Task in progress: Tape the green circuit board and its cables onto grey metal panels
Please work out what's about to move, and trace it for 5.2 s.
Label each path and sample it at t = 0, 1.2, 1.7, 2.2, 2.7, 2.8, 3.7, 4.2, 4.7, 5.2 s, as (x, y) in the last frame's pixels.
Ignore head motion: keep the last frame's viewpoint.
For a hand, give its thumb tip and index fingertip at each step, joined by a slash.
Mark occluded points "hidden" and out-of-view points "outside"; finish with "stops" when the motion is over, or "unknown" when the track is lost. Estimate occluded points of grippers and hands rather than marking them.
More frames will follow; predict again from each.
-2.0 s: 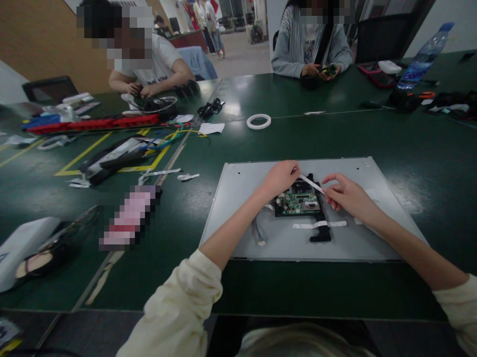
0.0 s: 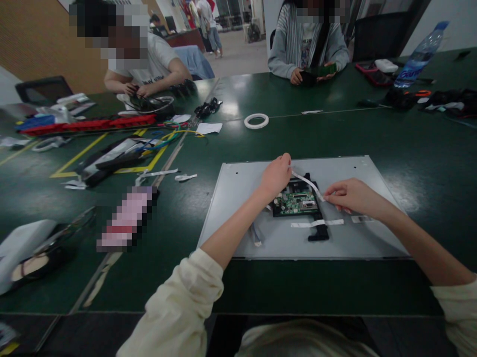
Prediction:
white tape strip: (309, 182) (306, 188) (302, 191) stops
white tape strip: (263, 208) (263, 208) (254, 212) (258, 212) (263, 214) (261, 220) (255, 223) (266, 202) (268, 202) (265, 211)
left hand: (287, 168)/(291, 165) (249, 190)/(238, 204) (246, 205)/(243, 209) (249, 209)/(240, 217) (241, 203)/(234, 209) (242, 208)/(236, 212) (252, 209)/(240, 214) (260, 209)/(261, 200) (252, 207)/(260, 197) (265, 194)/(268, 195)
right hand: (325, 199)/(324, 203) (320, 205)/(312, 200) (310, 224)/(296, 215) (309, 224)/(296, 216) (309, 223)/(294, 206) (308, 221)/(292, 204) (266, 229)/(265, 236) (274, 217)/(266, 210) (275, 219)/(266, 205) (272, 223)/(261, 210)

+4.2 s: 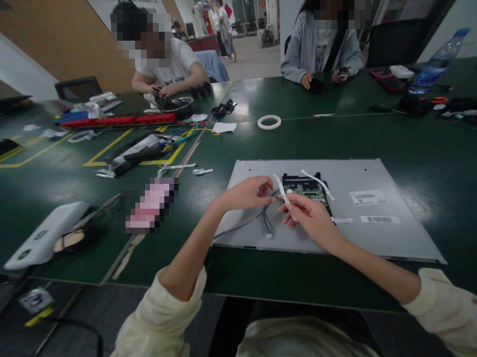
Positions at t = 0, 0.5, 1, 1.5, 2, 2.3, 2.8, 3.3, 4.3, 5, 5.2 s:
white tape strip: (282, 190) (283, 192) (281, 200) (265, 194) (268, 197) (270, 200) (271, 197) (271, 194) (271, 195) (269, 195) (271, 200)
left hand: (273, 200)/(274, 193) (265, 199)/(273, 190) (279, 186)/(281, 188) (268, 179)/(266, 177) (272, 188)/(270, 182) (273, 196)/(273, 185) (275, 194)/(274, 186) (272, 197)/(274, 189) (272, 191)/(271, 190) (268, 185)/(268, 182) (275, 192)/(274, 191)
right hand: (287, 207)/(278, 201) (287, 210)/(279, 197) (285, 213)/(274, 201) (284, 217)/(276, 198) (286, 222)/(272, 212) (285, 227)/(270, 221) (281, 231)/(265, 219) (276, 240)/(263, 219) (273, 243)/(265, 219) stops

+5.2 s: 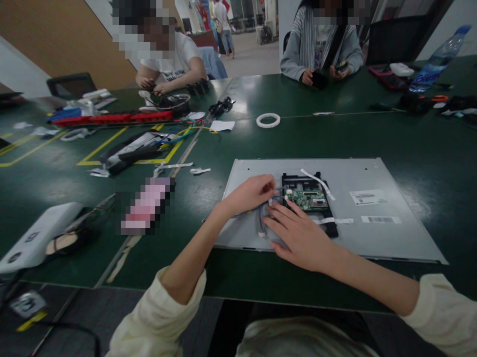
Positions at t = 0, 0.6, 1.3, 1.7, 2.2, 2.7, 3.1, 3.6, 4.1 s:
grey metal panel: (315, 202) (315, 202) (315, 202) (315, 202) (315, 202) (329, 198) (361, 188) (400, 185) (436, 178)
green circuit board in black bracket with cables: (306, 198) (306, 198) (306, 198) (306, 198) (306, 198) (315, 190) (345, 178) (379, 176) (438, 177)
left hand: (275, 192)/(274, 192) (272, 196)/(272, 190) (267, 197)/(272, 190) (269, 189)/(270, 183) (260, 176)/(261, 174) (259, 175)/(260, 175) stops
right hand: (272, 245)/(264, 221) (272, 245)/(263, 222) (275, 243)/(264, 230) (274, 253)/(262, 236) (272, 252)/(261, 226) (277, 227)/(271, 204) (299, 195)/(299, 178) (327, 174)/(331, 162) (376, 160)/(382, 156)

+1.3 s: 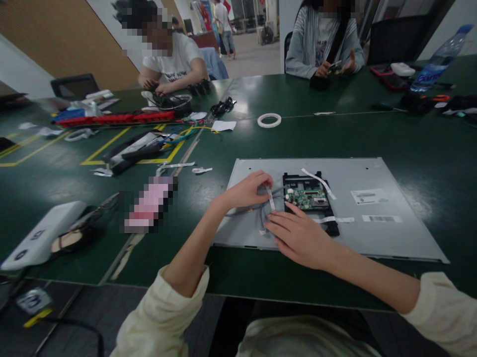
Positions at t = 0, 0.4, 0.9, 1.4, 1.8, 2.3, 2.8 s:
grey metal panel: (317, 202) (317, 202) (317, 202) (330, 197) (362, 186) (401, 184) (437, 177)
green circuit board in black bracket with cables: (307, 197) (307, 197) (307, 197) (316, 189) (345, 177) (380, 175) (438, 176)
left hand: (268, 196)/(273, 189) (270, 188)/(271, 182) (262, 175)/(263, 173) (261, 174)/(262, 174) stops
right hand: (276, 241)/(265, 228) (275, 250)/(263, 234) (274, 250)/(262, 225) (278, 225)/(272, 203) (300, 193)/(300, 177) (328, 173)/(332, 162) (376, 160)/(383, 156)

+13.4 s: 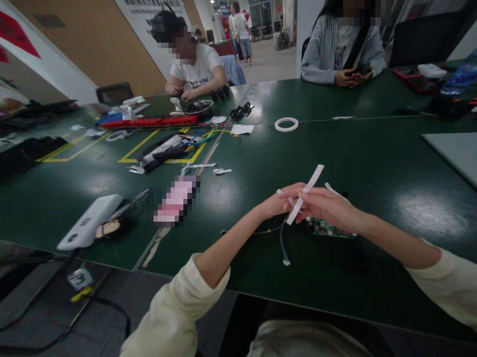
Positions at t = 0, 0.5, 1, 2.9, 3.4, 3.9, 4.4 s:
white tape strip: (287, 197) (288, 201) (294, 213) hidden (290, 215) (293, 204) (292, 203)
white tape strip: (306, 193) (302, 204) (307, 201) (286, 201) (286, 206) stops
right hand: (301, 195)/(282, 197) (295, 204)/(285, 214) (301, 205)/(291, 217) (289, 204)/(275, 203) (292, 208)/(277, 200) (329, 185)/(318, 160) (449, 174)/(472, 173)

